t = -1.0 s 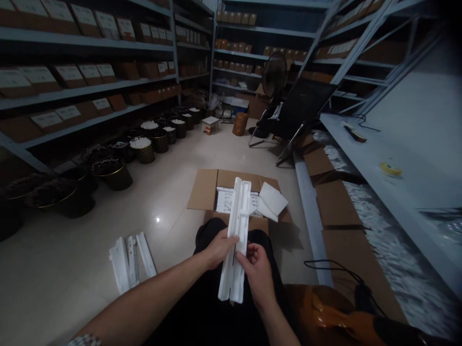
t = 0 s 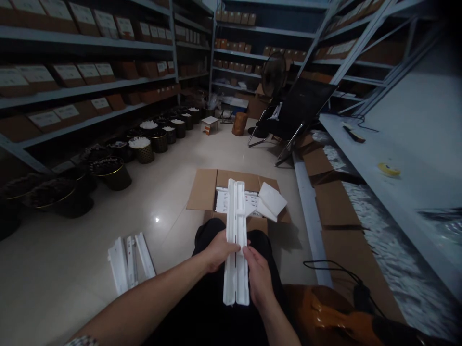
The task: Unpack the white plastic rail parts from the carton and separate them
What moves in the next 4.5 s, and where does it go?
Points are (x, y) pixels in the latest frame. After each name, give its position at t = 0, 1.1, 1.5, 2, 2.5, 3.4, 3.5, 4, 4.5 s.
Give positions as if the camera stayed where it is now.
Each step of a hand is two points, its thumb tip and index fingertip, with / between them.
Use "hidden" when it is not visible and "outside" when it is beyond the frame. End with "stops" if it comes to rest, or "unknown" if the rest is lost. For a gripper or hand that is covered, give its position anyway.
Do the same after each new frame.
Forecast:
long white hinged plastic rail case: (236, 242) (239, 252) (241, 257) (243, 259) (248, 268) (248, 265) stops
left hand: (243, 250)/(246, 237) (242, 254)/(248, 243) (247, 260)/(255, 250) (254, 263)/(252, 259) (257, 275)/(261, 271) (251, 271)/(258, 265) (251, 270)/(258, 264) stops
right hand: (245, 247)/(238, 243) (247, 226)/(255, 218) (252, 227)/(255, 219) (264, 237)/(265, 224) (268, 241)/(268, 230) (265, 237)/(266, 235) (264, 237)/(267, 232) (259, 234)/(260, 227) (258, 233)/(256, 226)

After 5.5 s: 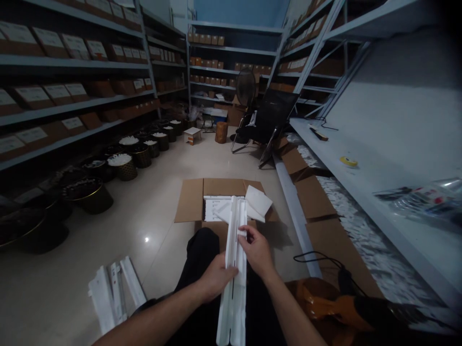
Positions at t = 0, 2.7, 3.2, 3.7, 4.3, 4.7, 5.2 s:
long white hinged plastic rail case: (235, 268) (222, 288) stops
teal-bodied fishing float: hidden hidden hidden (296, 290) (218, 262) (221, 259) (220, 257)

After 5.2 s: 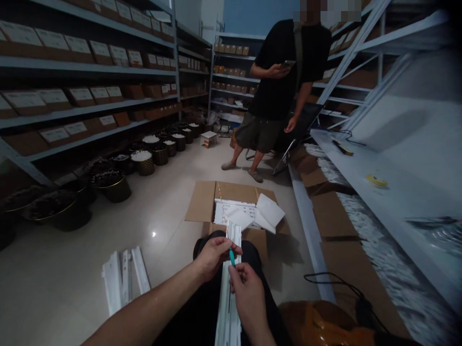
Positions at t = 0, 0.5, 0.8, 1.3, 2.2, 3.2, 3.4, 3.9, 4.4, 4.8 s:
teal-bodied fishing float: (232, 258) (231, 257) (225, 246) (226, 248) (227, 249) (228, 251) (228, 253) (239, 255) (246, 241) (244, 243)
thin dark fishing float with striped tip: (223, 231) (223, 231) (217, 219) (212, 221) (211, 224) (213, 224) (213, 224) (212, 226) hidden hidden
left hand: (232, 241)/(234, 248) (230, 239)/(233, 246) (223, 230)/(227, 235) (223, 232)/(227, 236) (224, 233)/(228, 238) (226, 235)/(229, 240) (226, 235)/(230, 240) (219, 228)/(219, 230) unknown
right hand: (229, 264)/(231, 274) (229, 262)/(229, 272) (228, 254)/(223, 260) (230, 253)/(226, 263) (227, 258)/(228, 265) (229, 259)/(229, 265) (230, 259)/(228, 268) (239, 264)/(240, 270) (242, 246)/(243, 253) (241, 249)/(240, 253)

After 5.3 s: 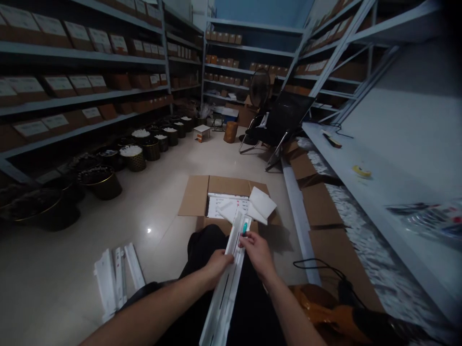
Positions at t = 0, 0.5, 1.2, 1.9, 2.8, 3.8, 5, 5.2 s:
long white hinged plastic rail case: (229, 276) (230, 275) (231, 274) (233, 274) (233, 274) (224, 264) (223, 265) (227, 270)
teal-bodied fishing float: (245, 229) (249, 226) (248, 226) (251, 226) (252, 227) (234, 215) (234, 219) (239, 224)
left hand: (233, 260)/(236, 258) (236, 259)/(239, 260) (240, 260)/(242, 258) (241, 264)/(243, 260) (241, 263)/(243, 261) (231, 248)/(232, 246) (232, 242)/(232, 241) (235, 248)/(236, 245)
right hand: (239, 236)/(239, 236) (243, 234)/(246, 233) (246, 234)/(250, 234) (250, 224)/(250, 221) (250, 226)/(250, 223) (227, 279)/(225, 274) (240, 257)/(241, 253) (242, 231)/(243, 228)

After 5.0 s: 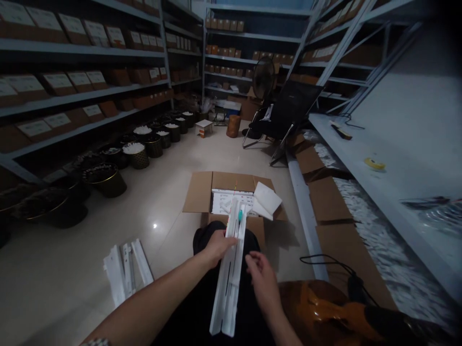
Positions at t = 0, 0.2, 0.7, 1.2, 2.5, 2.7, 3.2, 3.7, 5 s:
teal-bodied fishing float: (240, 216) (246, 222) (247, 224) (247, 225) (240, 223) (235, 221) stops
thin dark fishing float with striped tip: hidden hidden (239, 230) (242, 232) (285, 211) (261, 248) (237, 248) stops
left hand: (238, 241)/(239, 239) (241, 247)/(242, 244) (241, 250)/(245, 247) (242, 250)/(245, 248) (240, 253)/(241, 246) (238, 249)/(237, 241) (236, 243)/(236, 243) stops
right hand: (247, 255)/(247, 251) (248, 230)/(249, 226) (246, 234)/(243, 226) (246, 234)/(243, 226) (282, 216)/(278, 210) (262, 252)/(262, 251) (238, 266)/(237, 271) stops

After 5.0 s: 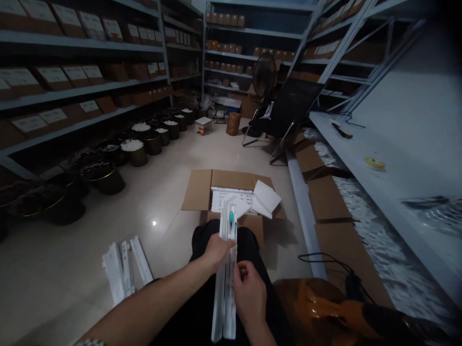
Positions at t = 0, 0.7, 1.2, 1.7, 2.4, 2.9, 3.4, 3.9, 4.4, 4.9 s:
teal-bodied fishing float: (232, 217) (229, 217) (229, 218) (230, 218) (233, 220) (238, 223) stops
left hand: (236, 242)/(235, 240) (236, 240)/(234, 239) (236, 240)/(234, 240) (236, 242)/(234, 241) (237, 246)/(237, 245) (241, 248)/(240, 246) (241, 250)/(240, 246) stops
right hand: (238, 265)/(237, 268) (236, 287)/(239, 268) (236, 285)/(238, 268) (235, 285)/(236, 270) (234, 291)/(236, 268) (248, 233)/(249, 232) (244, 232)/(242, 230) (243, 230)/(241, 228) (243, 229)/(241, 227) (244, 238)/(244, 234)

